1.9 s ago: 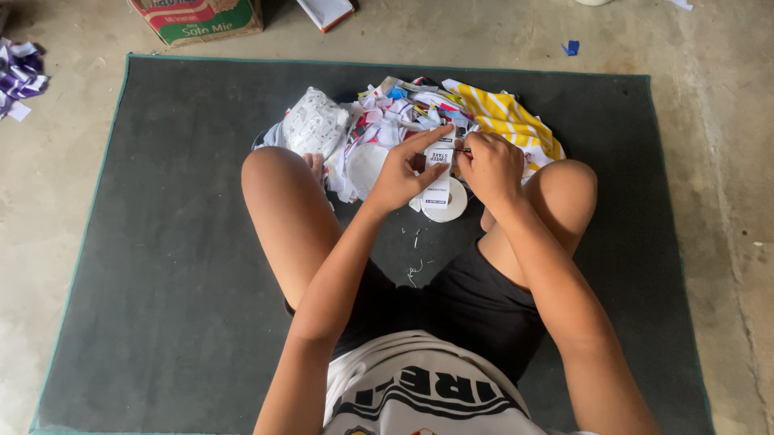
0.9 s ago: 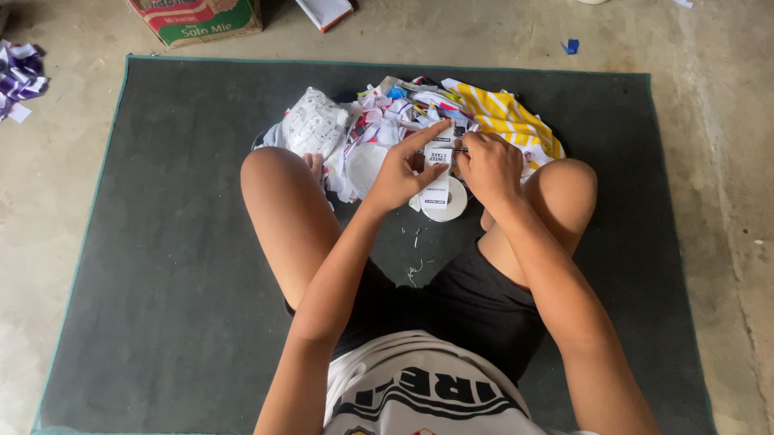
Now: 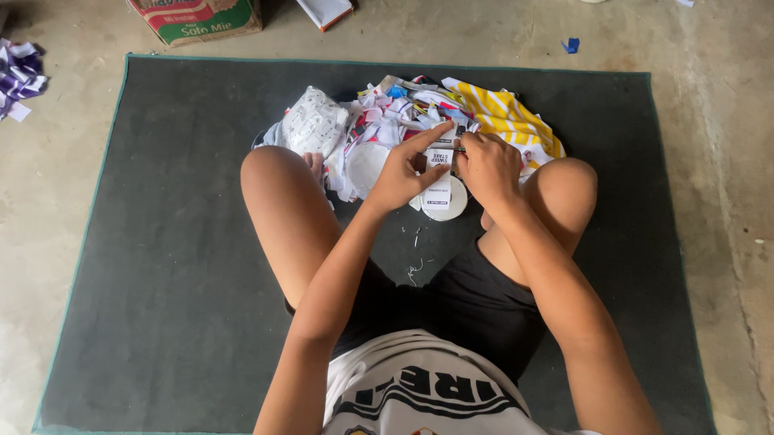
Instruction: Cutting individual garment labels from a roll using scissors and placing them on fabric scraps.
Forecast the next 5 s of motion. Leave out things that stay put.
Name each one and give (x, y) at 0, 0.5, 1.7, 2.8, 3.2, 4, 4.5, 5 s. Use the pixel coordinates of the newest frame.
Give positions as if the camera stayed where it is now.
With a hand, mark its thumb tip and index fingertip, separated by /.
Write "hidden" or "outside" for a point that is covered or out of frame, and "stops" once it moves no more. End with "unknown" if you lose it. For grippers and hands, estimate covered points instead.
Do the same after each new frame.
white printed label strip: (439, 169) (438, 168) (447, 162) (423, 115) (436, 93) (448, 85) (449, 62) (442, 99)
red and green thread snips: (461, 149) (460, 149) (507, 123) (445, 121) (457, 115) (476, 108) (484, 51) (468, 77)
left hand: (446, 167)/(451, 123) (444, 166)/(449, 121) (406, 154)/(403, 128) (419, 126)/(421, 80) (447, 65)/(453, 50) (452, 78)/(453, 47) (450, 76)/(449, 29) (445, 90)/(446, 64)
right hand: (462, 149)/(467, 151) (460, 153)/(466, 150) (480, 136)/(492, 118) (427, 125)/(437, 109) (440, 118)/(449, 99) (456, 111)/(474, 77) (461, 55)/(467, 39) (445, 90)/(459, 67)

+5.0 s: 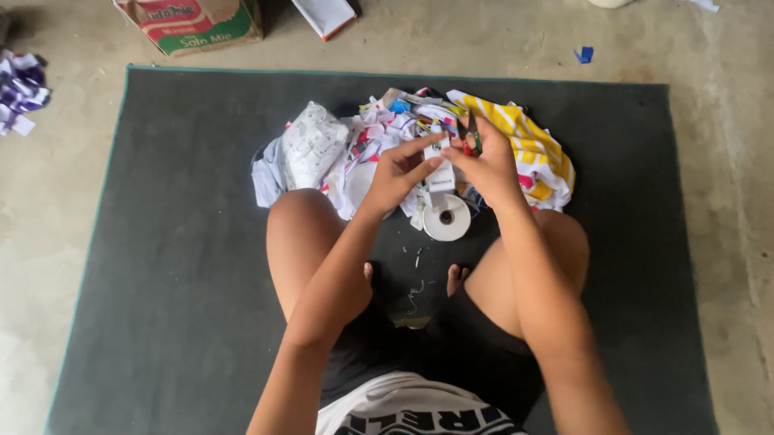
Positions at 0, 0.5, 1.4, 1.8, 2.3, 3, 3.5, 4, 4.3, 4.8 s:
white printed label strip: (439, 163) (436, 173) (425, 174) (431, 179) stops
red and green thread snips: (468, 135) (480, 155) (460, 155) (460, 161) (454, 163) stops
left hand: (441, 162)/(442, 135) (436, 170)/(436, 133) (430, 175)/(430, 137) (436, 178)/(437, 140) stops
right hand: (443, 148)/(459, 123) (457, 161)/(467, 142) (453, 163)/(474, 166) (458, 163)/(474, 173) (454, 162)/(466, 173) stops

